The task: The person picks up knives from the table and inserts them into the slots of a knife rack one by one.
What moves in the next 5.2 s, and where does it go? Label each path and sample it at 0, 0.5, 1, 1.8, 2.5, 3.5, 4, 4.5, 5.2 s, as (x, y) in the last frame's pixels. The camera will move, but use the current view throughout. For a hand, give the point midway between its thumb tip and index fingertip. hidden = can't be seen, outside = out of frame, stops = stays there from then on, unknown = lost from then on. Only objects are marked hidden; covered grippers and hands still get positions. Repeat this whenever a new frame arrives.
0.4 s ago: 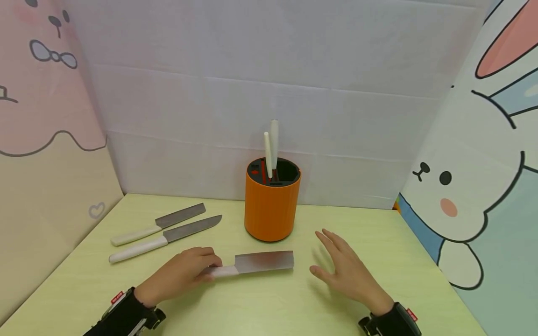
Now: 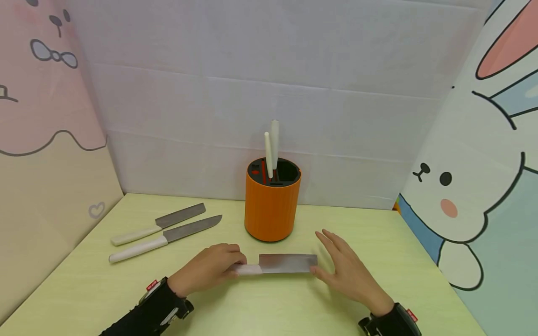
square-tipped knife with pale pink handle: (267, 264) (288, 268) (295, 270) (295, 271) (295, 271) (294, 271) (294, 271) (297, 268) (295, 251)
left hand: (241, 272) (262, 274) (270, 275) (271, 275) (250, 240) (243, 233) unknown
right hand: (312, 250) (313, 251) (313, 251) (313, 251) (296, 256) (264, 275) (265, 275) (268, 269) (280, 247)

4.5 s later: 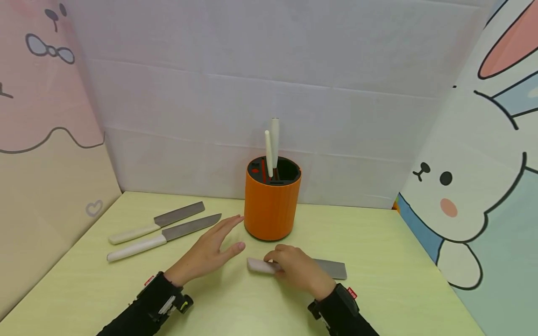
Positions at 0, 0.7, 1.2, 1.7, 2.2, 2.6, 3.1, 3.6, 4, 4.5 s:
square-tipped knife with pale pink handle: (297, 268) (295, 250) (303, 240) (297, 234) (286, 236) (286, 236) (285, 237) (286, 235) stops
right hand: (268, 269) (280, 247) (292, 224) (295, 214) (288, 215) stops

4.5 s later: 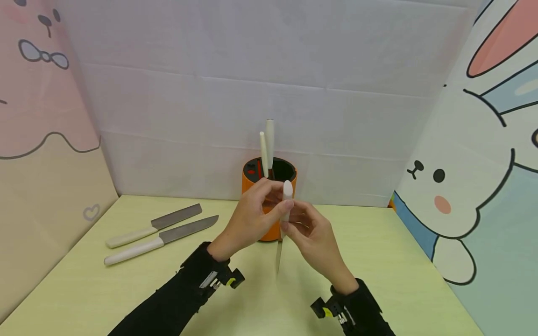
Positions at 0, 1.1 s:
square-tipped knife with pale pink handle: (282, 231) (287, 147)
left hand: (289, 198) (294, 105)
right hand: (283, 215) (305, 207)

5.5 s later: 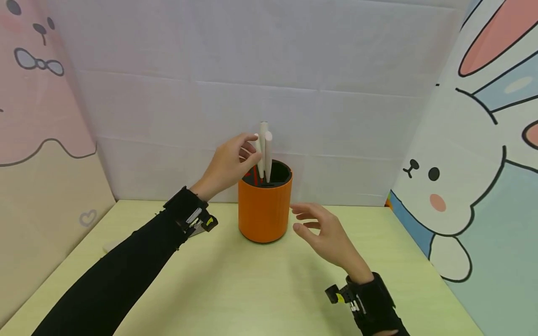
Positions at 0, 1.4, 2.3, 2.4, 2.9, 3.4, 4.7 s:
pointed chef's knife with white handle: hidden (166, 240) (166, 240) (166, 240) (166, 240) (164, 241) (197, 259)
left hand: (258, 148) (184, 239) (166, 243) (161, 243) (142, 253) (142, 254) (170, 272)
right hand: (292, 216) (311, 236) (310, 239) unknown

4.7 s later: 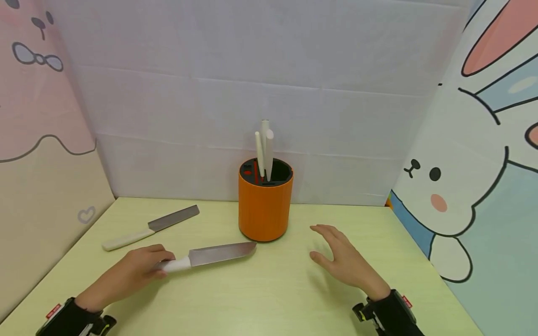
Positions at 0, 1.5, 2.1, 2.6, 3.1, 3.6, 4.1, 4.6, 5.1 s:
pointed chef's knife with white handle: (197, 258) (278, 263) (291, 268) stops
left hand: (169, 270) (253, 270) (268, 273) (267, 274) (264, 271) (256, 243) (240, 223) (235, 220) (234, 219)

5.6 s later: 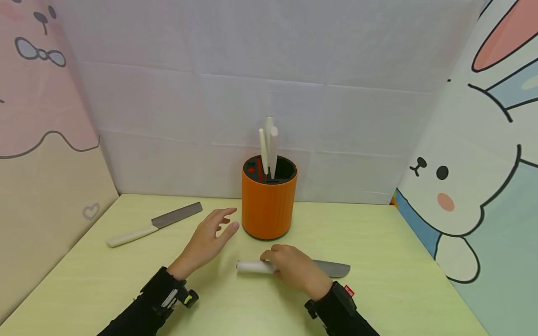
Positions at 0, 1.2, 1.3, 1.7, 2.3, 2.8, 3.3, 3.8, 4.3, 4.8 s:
pointed chef's knife with white handle: (293, 268) (296, 244) (293, 244) (290, 241) (285, 233) (284, 232) (285, 234) (286, 234) (286, 232) (281, 207)
left hand: (237, 217) (238, 219) (238, 219) (239, 220) (239, 221) (242, 223) (267, 207) (293, 190) (295, 191) (287, 159)
right hand: (266, 269) (276, 236) (276, 233) (280, 223) (286, 215) (286, 213) (287, 213) (287, 212) (288, 212) (293, 206)

